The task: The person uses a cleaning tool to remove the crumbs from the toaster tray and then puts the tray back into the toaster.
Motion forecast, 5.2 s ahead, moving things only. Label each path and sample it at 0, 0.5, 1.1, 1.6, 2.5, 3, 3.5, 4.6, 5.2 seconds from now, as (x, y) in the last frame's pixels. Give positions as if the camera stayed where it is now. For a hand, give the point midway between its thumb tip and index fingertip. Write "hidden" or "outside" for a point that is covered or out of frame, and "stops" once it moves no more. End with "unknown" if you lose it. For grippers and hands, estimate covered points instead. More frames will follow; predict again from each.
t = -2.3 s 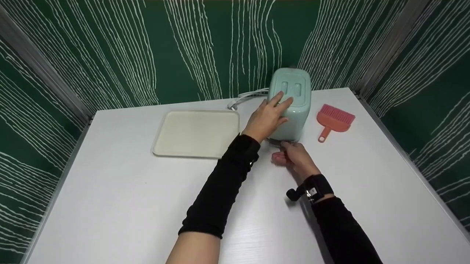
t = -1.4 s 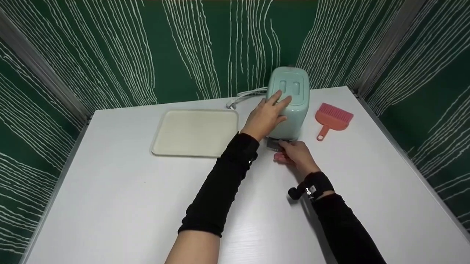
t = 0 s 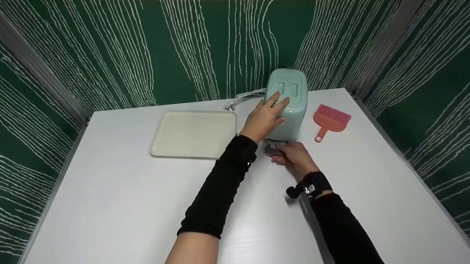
metal crumb tray with dark handle: (273, 147) (274, 148) (274, 149) (274, 150) (275, 152) (275, 153) (275, 154) (277, 157) (277, 159)
right hand: (284, 146) (285, 148) (285, 149) (284, 152) (284, 156) (284, 157) (284, 160) (286, 166) (287, 170)

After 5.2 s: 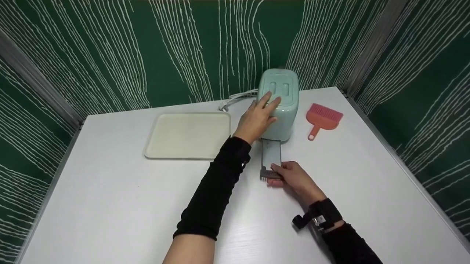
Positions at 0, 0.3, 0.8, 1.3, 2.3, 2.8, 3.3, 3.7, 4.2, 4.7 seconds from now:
metal crumb tray with dark handle: (271, 158) (272, 159) (272, 161) (273, 163) (268, 160) (257, 154) (249, 145) (239, 138) (228, 131) (222, 129)
left hand: (288, 106) (288, 107) (288, 106) (288, 106) (277, 107) (253, 116) (240, 132) (239, 139) (238, 142) (231, 138)
right hand: (280, 168) (282, 170) (283, 173) (283, 175) (278, 176) (268, 169) (259, 159) (250, 151) (239, 145) (232, 144)

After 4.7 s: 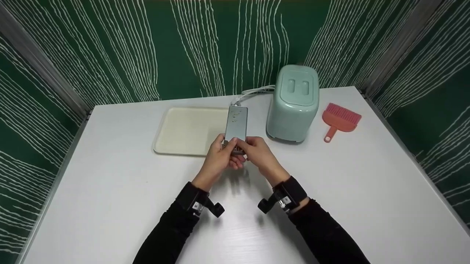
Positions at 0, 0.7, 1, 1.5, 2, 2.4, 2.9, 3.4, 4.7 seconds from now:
metal crumb tray with dark handle: (236, 128) (232, 127) (226, 124) (222, 122) (220, 120) (222, 121) stops
left hand: (246, 137) (239, 137) (233, 133) (229, 132) stops
right hand: (246, 144) (261, 140) (282, 143) (313, 139) (335, 129) (336, 132) (339, 137) (343, 136) (351, 137)

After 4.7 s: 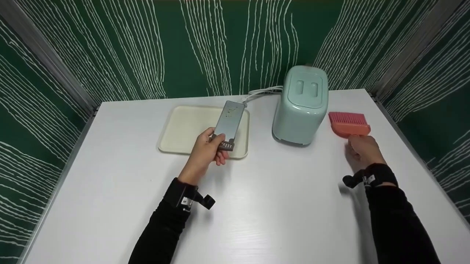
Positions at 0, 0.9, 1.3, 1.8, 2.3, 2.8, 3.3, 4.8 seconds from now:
metal crumb tray with dark handle: (229, 125) (229, 126) (229, 127) (226, 125) (223, 124) (217, 125) (213, 127) (201, 144)
pink and orange hand brush: (350, 125) (355, 118) (357, 117) (360, 109) (363, 97) (351, 85) (327, 75) (217, 119)
left hand: (235, 133) (234, 135) (233, 135) (230, 134) (228, 132) (221, 134) (218, 135) (211, 138)
right hand: (360, 142) (368, 132) (365, 132) (370, 126) (373, 116) (364, 108) (343, 101) (250, 130)

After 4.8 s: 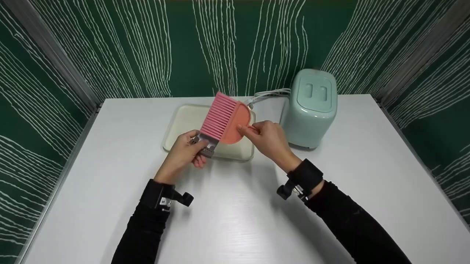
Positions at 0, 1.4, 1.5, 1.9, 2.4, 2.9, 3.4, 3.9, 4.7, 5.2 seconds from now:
metal crumb tray with dark handle: (208, 144) (205, 143) (205, 143) (205, 139) (206, 137) (207, 135) (209, 134) (211, 133) (211, 131) (208, 127)
pink and orange hand brush: (228, 120) (220, 121) (220, 121) (224, 121) (227, 120) (229, 118) (234, 116) (239, 115) (245, 115) (240, 120)
right hand: (259, 132) (249, 133) (249, 132) (251, 132) (253, 132) (255, 130) (259, 129) (263, 128) (269, 127) (265, 134)

